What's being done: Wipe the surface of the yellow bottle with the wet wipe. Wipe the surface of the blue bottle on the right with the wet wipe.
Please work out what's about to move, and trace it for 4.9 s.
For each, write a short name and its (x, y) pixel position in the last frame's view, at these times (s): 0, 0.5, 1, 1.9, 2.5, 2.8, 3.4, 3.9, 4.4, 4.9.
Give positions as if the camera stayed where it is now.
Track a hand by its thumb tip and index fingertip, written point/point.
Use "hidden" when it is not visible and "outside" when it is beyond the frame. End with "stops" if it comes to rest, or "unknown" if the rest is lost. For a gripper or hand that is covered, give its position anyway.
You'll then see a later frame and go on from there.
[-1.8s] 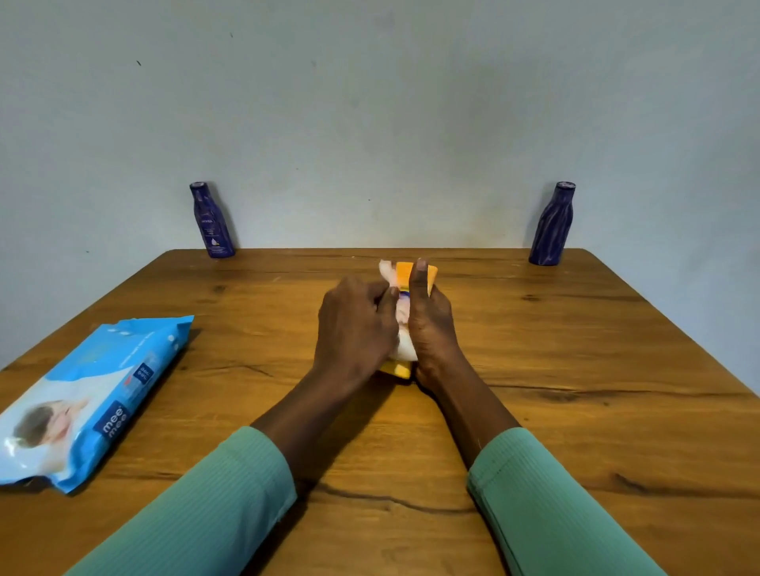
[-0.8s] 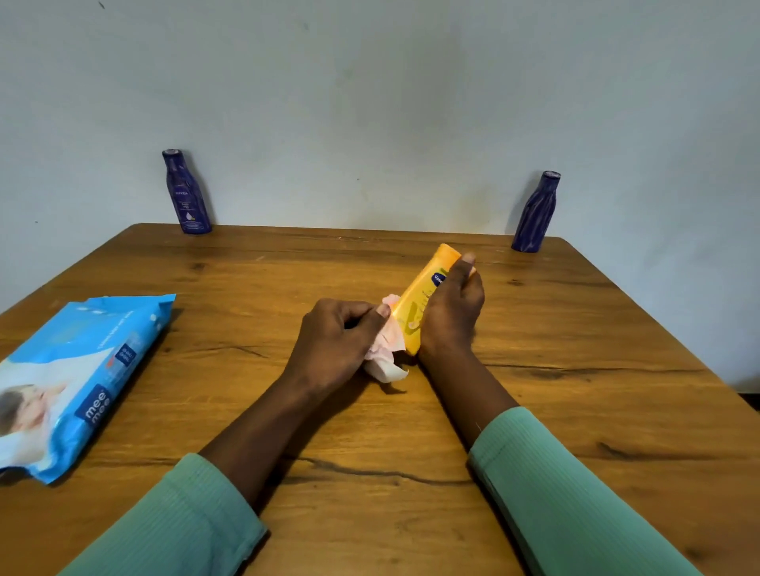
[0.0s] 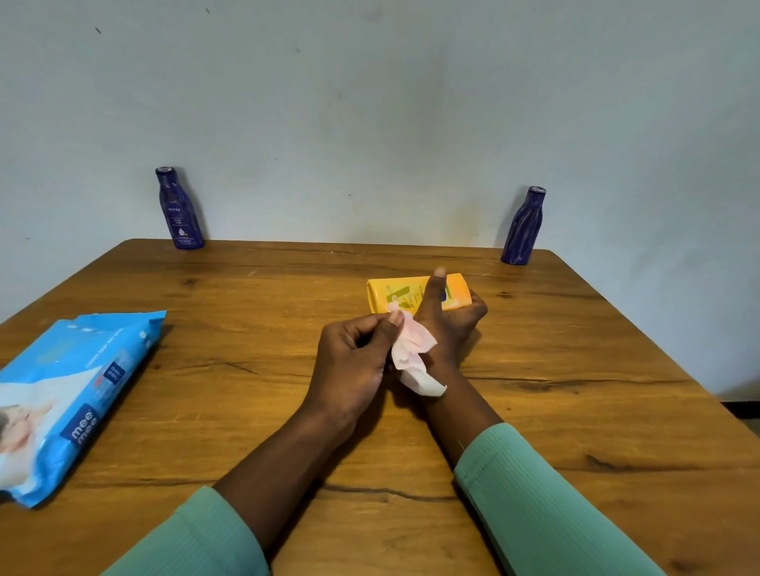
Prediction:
yellow lotion bottle: (418, 295) (408, 252) (363, 211) (353, 219) stops
dark blue plastic bottle: (524, 227) (524, 227) (524, 227) (524, 227) (525, 220) (512, 214) (412, 284) (402, 279) (404, 278) (391, 273)
pink-stained white wet wipe: (412, 349) (330, 313) (334, 313) (347, 306) (360, 315) (358, 311) (348, 296) (372, 318) (377, 318) (388, 317)
left hand: (396, 318)/(414, 327) (318, 285)/(310, 277) (321, 281)/(319, 276) (342, 289)/(346, 281) (356, 299)/(360, 296) (353, 296)/(356, 291) (338, 290)/(334, 257) (373, 308)/(377, 285) (371, 297)/(372, 286) (390, 315)/(395, 295)
right hand: (442, 268)/(462, 289) (412, 251)/(446, 229) (366, 209)/(380, 193) (416, 236)/(428, 220) (479, 231)/(538, 235) (490, 219)/(505, 226) (430, 274)/(403, 282) (422, 273)/(382, 280) (427, 277)/(371, 279) (416, 274)/(368, 287)

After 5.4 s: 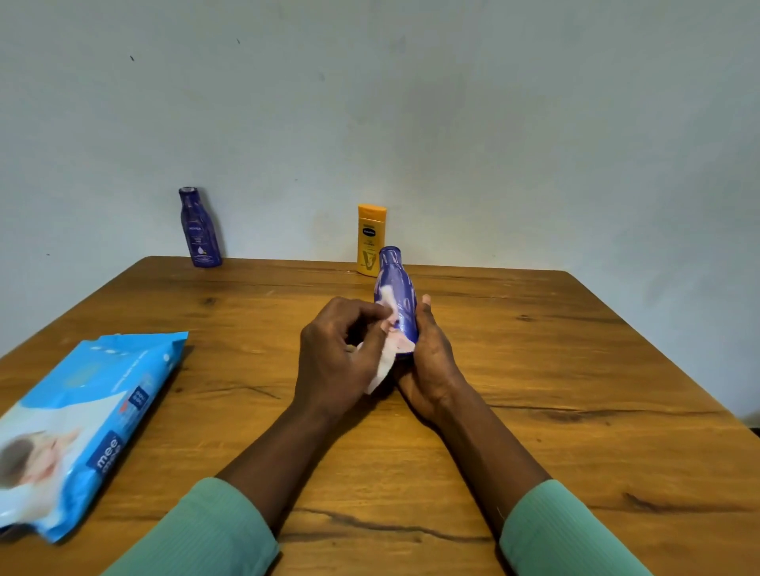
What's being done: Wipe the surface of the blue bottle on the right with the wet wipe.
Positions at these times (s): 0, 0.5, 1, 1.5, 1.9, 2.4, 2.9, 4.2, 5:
dark blue plastic bottle: (395, 300) (369, 313) (374, 321) (376, 318) (379, 314) (381, 317) (384, 322) (368, 330) (411, 309)
pink-stained white wet wipe: (387, 338) (351, 311) (373, 304) (377, 316) (362, 324) (360, 323) (362, 293) (336, 296) (391, 350)
left hand: (386, 322)/(386, 307) (343, 300)/(344, 274) (366, 299)/(372, 278) (363, 309)/(369, 274) (359, 303)/(362, 293) (354, 301)/(361, 295) (357, 287)/(350, 270) (335, 275)/(333, 262) (394, 337)/(393, 323)
right hand: (421, 299)/(383, 303) (417, 289)/(364, 291) (401, 286)/(356, 305) (390, 294)/(355, 306) (399, 293)/(362, 310) (398, 295)/(357, 320) (393, 300)/(359, 321) (398, 293)/(346, 313) (429, 294)/(371, 317)

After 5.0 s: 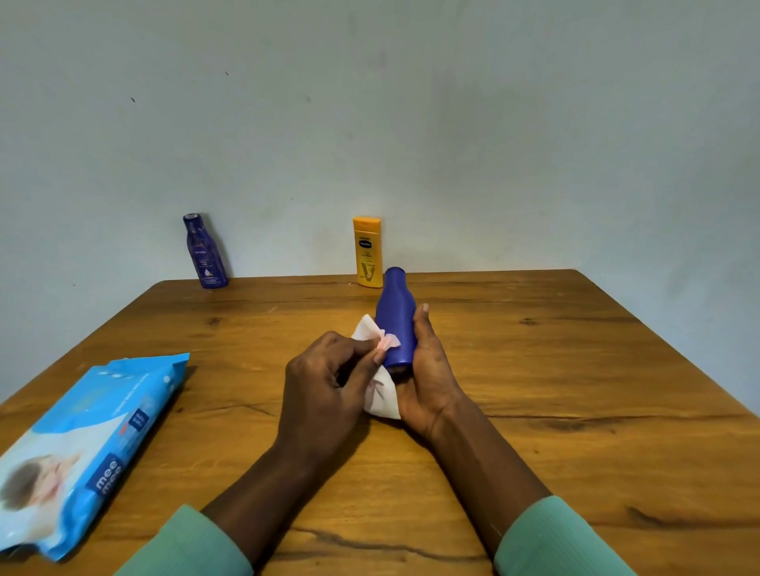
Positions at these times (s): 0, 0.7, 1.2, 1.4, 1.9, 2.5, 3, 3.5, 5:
dark blue plastic bottle: (395, 321) (384, 318) (375, 328) (372, 328) (351, 334) (356, 319) (362, 315) (369, 315) (398, 322)
pink-stained white wet wipe: (378, 363) (372, 363) (366, 357) (356, 341) (349, 317) (374, 322) (372, 323) (355, 325) (369, 340)
left hand: (380, 350)/(379, 336) (358, 341)/(364, 332) (354, 333)/(357, 331) (352, 325)/(345, 312) (330, 300)/(323, 285) (373, 316)/(363, 305) (374, 320)/(366, 306) (356, 323)/(353, 307) (363, 337)/(362, 318)
right hand: (419, 304)/(362, 330) (397, 308)/(372, 319) (389, 316)/(363, 322) (387, 312)/(368, 316) (324, 374)/(351, 305) (338, 351)/(360, 308) (338, 364)/(370, 298) (360, 326)/(370, 297) (426, 309)/(386, 316)

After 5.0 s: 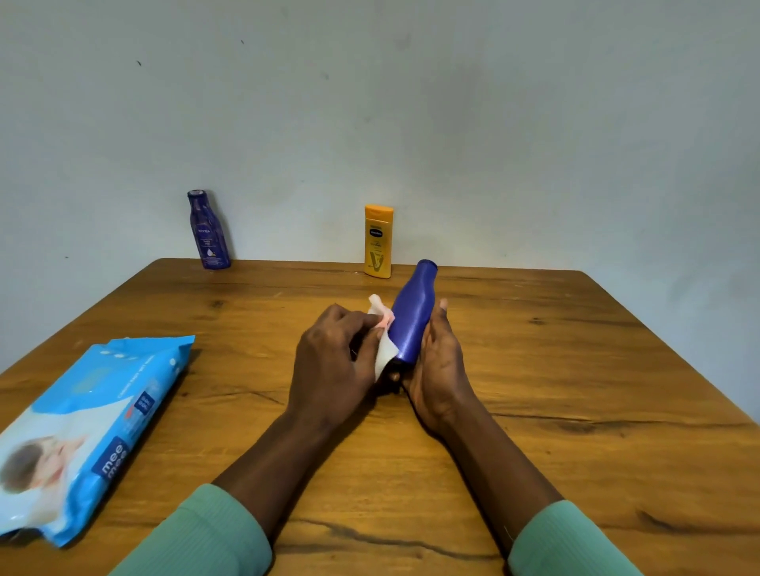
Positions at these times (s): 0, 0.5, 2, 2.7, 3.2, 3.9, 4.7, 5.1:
dark blue plastic bottle: (411, 315) (415, 312) (405, 300) (395, 301) (401, 312) (389, 317) (371, 328) (365, 336)
pink-stained white wet wipe: (384, 333) (384, 333) (419, 340) (410, 334) (390, 327) (375, 311) (347, 290) (335, 294)
left hand: (378, 329)/(377, 310) (380, 332)/(381, 316) (419, 341)/(420, 323) (409, 328)/(408, 318) (384, 310)/(380, 301) (372, 297)/(368, 291) (350, 283)/(333, 273) (337, 282)/(337, 283)
right hand: (441, 304)/(399, 308) (428, 306)/(407, 306) (422, 300)/(380, 308) (422, 303)/(387, 308) (425, 301)/(388, 300) (412, 300)/(380, 302) (393, 301)/(359, 317) (391, 305)/(357, 331)

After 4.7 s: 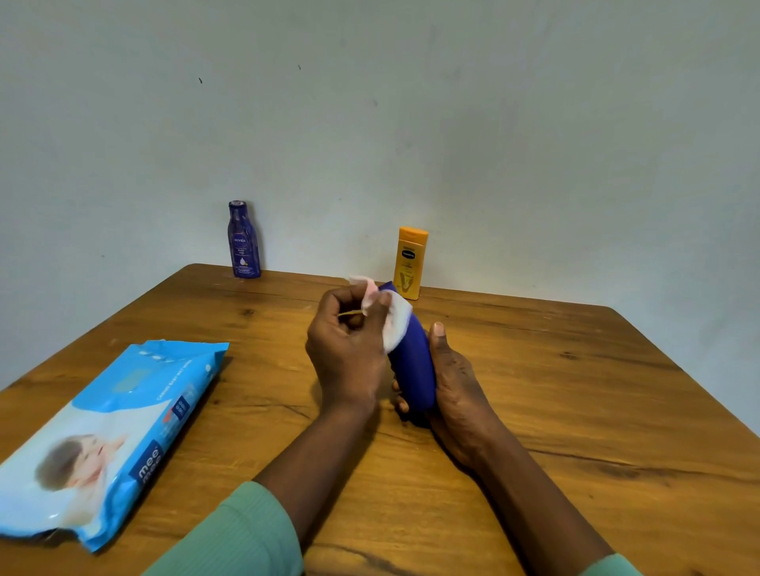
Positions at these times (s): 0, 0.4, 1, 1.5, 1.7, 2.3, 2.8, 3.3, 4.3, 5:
dark blue plastic bottle: (408, 350) (402, 358) (434, 345) (419, 359) (467, 340) (470, 336) (473, 346) (470, 349) (453, 336) (445, 337)
pink-stained white wet wipe: (388, 310) (375, 313) (425, 359) (398, 344) (450, 391) (456, 376) (447, 379) (445, 369) (410, 365) (403, 359)
left hand: (393, 303)/(375, 291) (380, 301)/(377, 302) (424, 342)/(428, 355) (406, 327)/(409, 329) (456, 366)/(453, 389) (462, 366)/(457, 360) (457, 367)/(452, 370) (445, 381)/(446, 359) (397, 321)/(395, 368) (386, 317)/(393, 357)
right hand: (434, 324)/(395, 337) (432, 328)/(393, 352) (459, 326)/(430, 339) (425, 334)/(404, 341) (484, 322)/(456, 330) (465, 324)/(422, 348) (479, 325)/(441, 345) (478, 325)/(437, 345) (424, 351)/(418, 336) (413, 362)/(409, 338)

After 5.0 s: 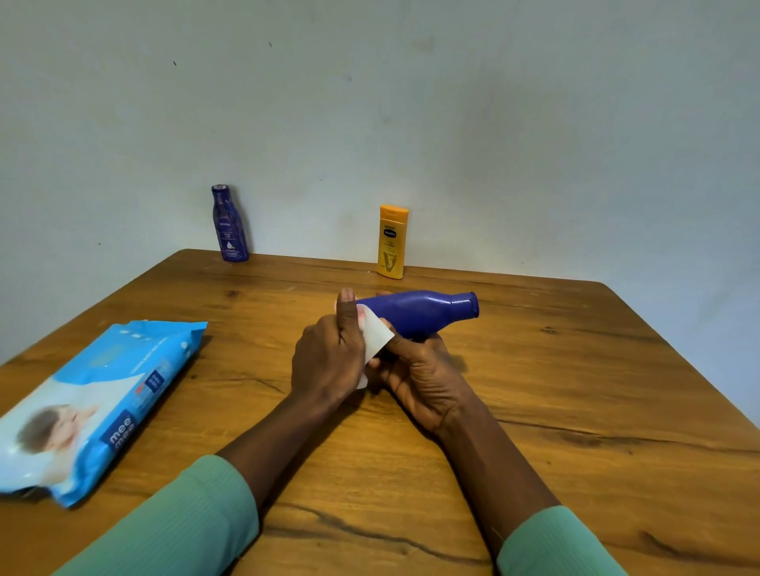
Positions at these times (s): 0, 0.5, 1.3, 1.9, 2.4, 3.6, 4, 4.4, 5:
dark blue plastic bottle: (412, 311) (415, 310) (407, 310) (374, 314) (380, 325) (376, 321) (369, 321) (382, 322) (408, 325)
pink-stained white wet wipe: (370, 334) (370, 321) (396, 313) (377, 275) (382, 280) (369, 278) (354, 279) (395, 321) (415, 350)
left hand: (350, 293)/(364, 332) (372, 302)/(375, 323) (400, 324)/(402, 288) (363, 289)/(370, 247) (373, 294)/(375, 256) (368, 276)/(369, 252) (345, 283)/(352, 254) (374, 341)/(399, 315) (389, 369)/(421, 343)
right hand: (377, 336)/(379, 314) (381, 319)/(373, 307) (401, 305)/(371, 312) (346, 333)/(366, 275) (343, 341)/(368, 279) (344, 337)/(374, 277) (336, 351)/(379, 283) (360, 350)/(383, 313) (446, 300)/(408, 301)

